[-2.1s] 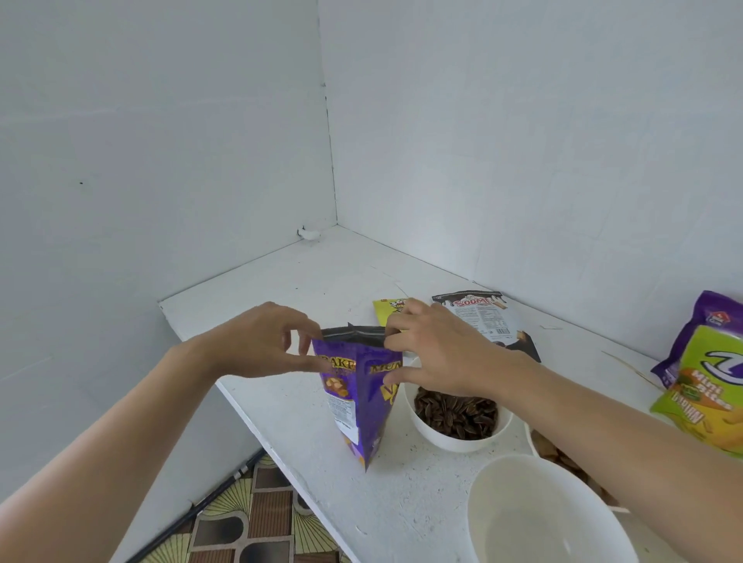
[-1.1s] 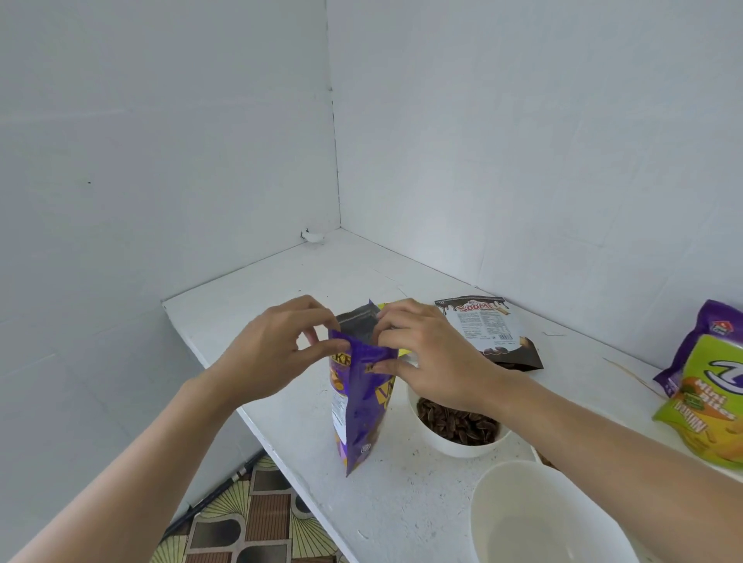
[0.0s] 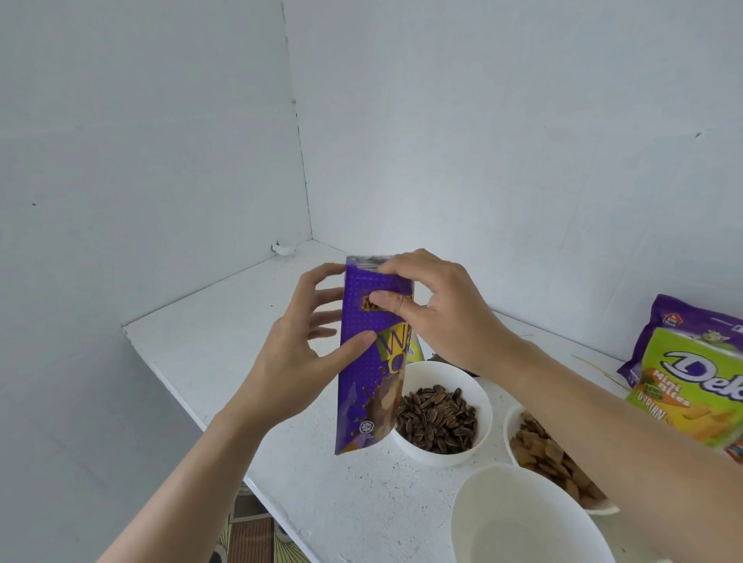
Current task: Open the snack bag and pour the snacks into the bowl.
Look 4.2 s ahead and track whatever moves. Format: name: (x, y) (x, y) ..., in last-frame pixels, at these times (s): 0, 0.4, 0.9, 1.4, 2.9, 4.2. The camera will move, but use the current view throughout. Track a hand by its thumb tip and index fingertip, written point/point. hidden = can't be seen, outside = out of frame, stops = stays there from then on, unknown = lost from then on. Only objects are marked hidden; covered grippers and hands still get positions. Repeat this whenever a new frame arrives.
purple Mum's Bake wafer bag: (374, 352) (409, 309) (416, 312) (466, 303) (482, 484) (488, 524)
left hand: (373, 331)/(347, 271) (370, 350)/(374, 329) (365, 339)/(366, 338) (399, 334)/(409, 313) (414, 485)/(374, 428) (444, 524)/(420, 455)
right hand: (371, 292)/(372, 283) (427, 238)/(431, 249) (440, 243)/(441, 250) (499, 219)/(501, 228) (562, 419)/(581, 399) (553, 488)/(576, 492)

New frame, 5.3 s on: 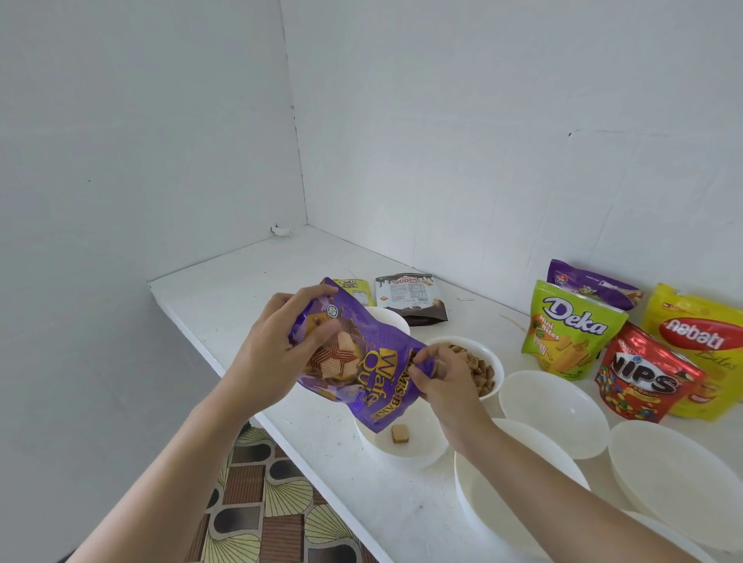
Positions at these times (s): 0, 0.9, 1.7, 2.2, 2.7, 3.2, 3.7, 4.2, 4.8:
purple Mum's Bake wafer bag: (356, 356) (374, 336) (382, 343) (391, 356) (387, 353) (388, 351) (387, 327) (383, 345) (393, 367)
left hand: (333, 317)/(336, 287) (356, 304)/(358, 270) (368, 301)/(375, 281) (384, 324)/(392, 289) (379, 312)/(387, 281) (374, 309)/(383, 304) (375, 292)/(384, 271) (363, 304)/(380, 298) (367, 349)/(369, 316)
right hand: (411, 371)/(415, 364) (419, 365)/(426, 358) (421, 373)/(428, 368) (429, 385)/(433, 379) (421, 383)/(429, 382) (422, 387)/(428, 383) (428, 367)/(440, 364) (415, 377)/(430, 363) (422, 379)/(429, 373)

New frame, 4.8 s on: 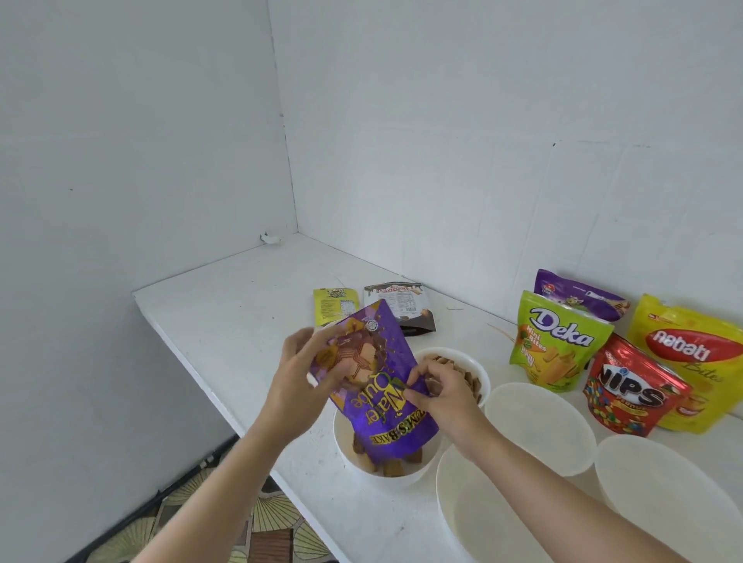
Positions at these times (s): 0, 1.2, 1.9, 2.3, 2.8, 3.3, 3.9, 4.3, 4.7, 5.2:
purple Mum's Bake wafer bag: (374, 382) (395, 340) (391, 374) (400, 370) (398, 338) (378, 239) (391, 268) (399, 283) (398, 291) (397, 295)
left hand: (347, 364)/(348, 330) (373, 374)/(370, 352) (390, 354)/(372, 323) (380, 325)/(376, 310) (364, 286)/(361, 298) (344, 242)/(347, 245) (374, 291)/(371, 269) (387, 297)/(381, 286) (397, 296)/(396, 286) (510, 306)/(510, 299)
right hand: (404, 394)/(412, 388) (408, 381)/(421, 362) (424, 344)/(426, 340) (429, 322)/(436, 324) (428, 286)/(431, 292) (409, 243)/(411, 247) (407, 290)/(418, 279) (407, 302)/(419, 288) (427, 302)/(433, 290) (557, 313)/(558, 309)

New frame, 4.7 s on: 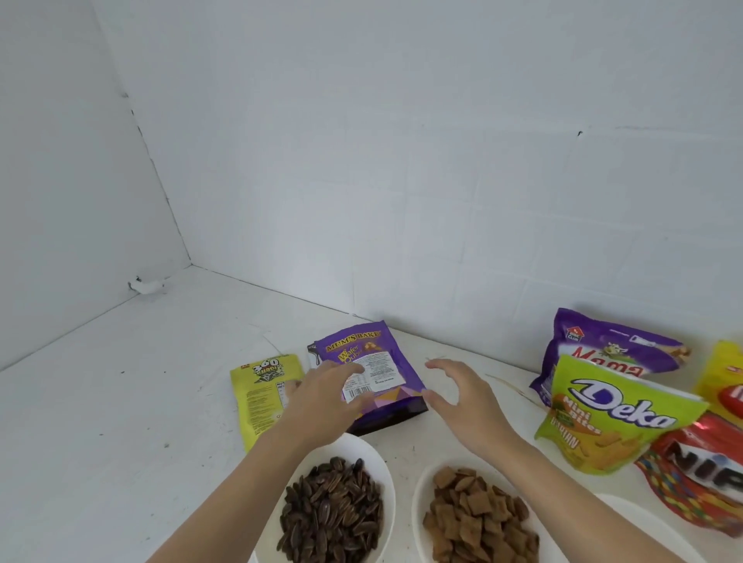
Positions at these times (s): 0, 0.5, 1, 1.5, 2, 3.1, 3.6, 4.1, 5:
green Deka Mini Bites bag: (612, 416) (595, 414) (587, 406) (433, 348) (200, 465) (177, 561) outside outside outside
left hand: (374, 386)/(364, 363) (567, 399)/(563, 385) (568, 369)/(574, 371) (410, 308)/(423, 293) (105, 452)/(98, 438) outside outside/(143, 562) outside/(135, 558) (148, 550)/(166, 547)
right hand: (421, 388)/(423, 362) (634, 397)/(638, 393) (651, 408)/(634, 401) (500, 322)/(483, 317) (227, 411)/(189, 408) (155, 536)/(124, 529) (160, 539)/(140, 537) (149, 540)/(145, 534) (167, 561)/(197, 541)

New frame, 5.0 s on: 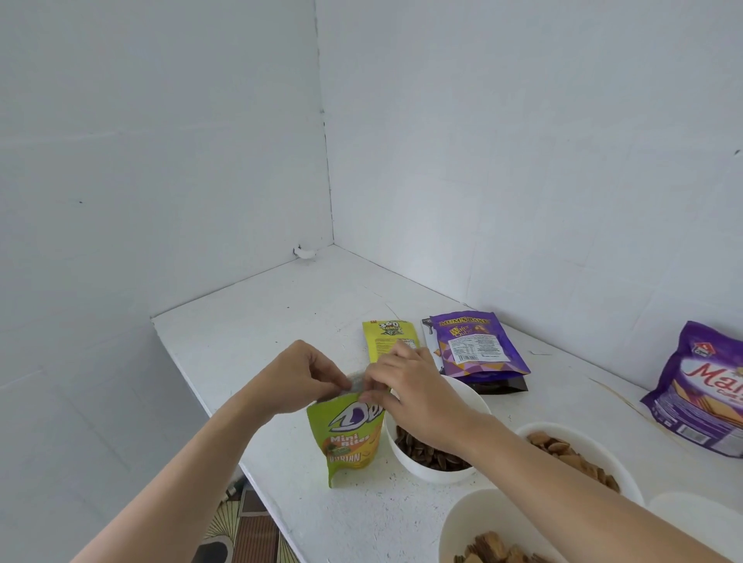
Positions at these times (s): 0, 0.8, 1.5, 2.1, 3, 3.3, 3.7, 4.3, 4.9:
green Deka Mini Bites bag: (347, 431) (355, 422) (375, 380) (459, 360) outside outside (731, 497) outside (718, 499)
left hand: (337, 390)/(349, 389) (324, 370)/(344, 375) (341, 292)/(348, 304) (407, 340)/(428, 353) outside/(671, 483) (697, 543)/(684, 473) (686, 506)/(689, 450) (715, 471)/(717, 410) (692, 480)/(700, 431)
right hand: (355, 391)/(368, 391) (387, 397)/(384, 400) (390, 321)/(399, 326) (512, 291)/(515, 302) outside outside outside outside outside

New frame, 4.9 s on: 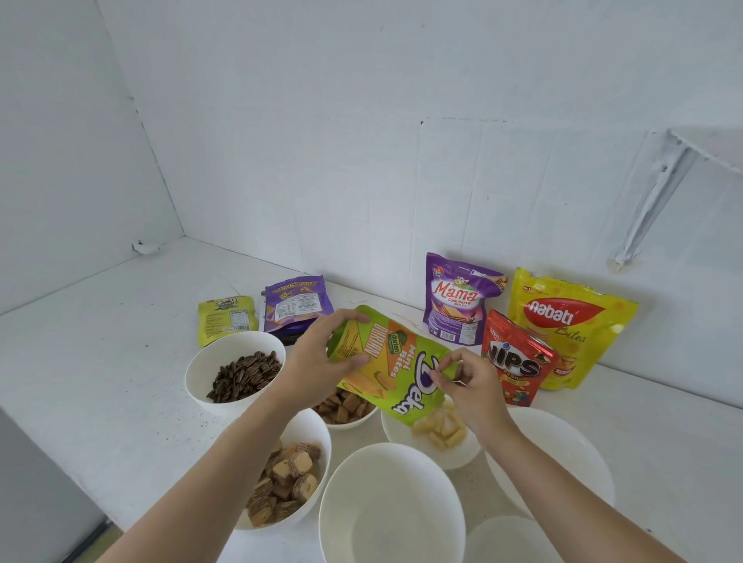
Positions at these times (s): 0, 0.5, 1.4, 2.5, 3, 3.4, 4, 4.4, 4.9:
green Deka Mini Bites bag: (391, 363) (394, 338) (423, 336) (437, 358) (376, 352) (267, 325) (150, 259) (183, 263) (204, 302)
left hand: (367, 354)/(368, 320) (372, 326)/(372, 287) (410, 319)/(418, 283) (414, 324)/(411, 299) (349, 320)/(340, 301) (229, 292)/(231, 294) (111, 252)/(122, 271) (177, 283)/(173, 270) (202, 321)/(201, 303)
right hand: (429, 373)/(440, 371) (435, 356)/(446, 356) (448, 368)/(457, 365) (466, 329)/(497, 315) (416, 322)/(410, 308) (307, 292)/(300, 273) (191, 237)/(184, 247) (228, 273)/(240, 277) (229, 305)/(232, 307)

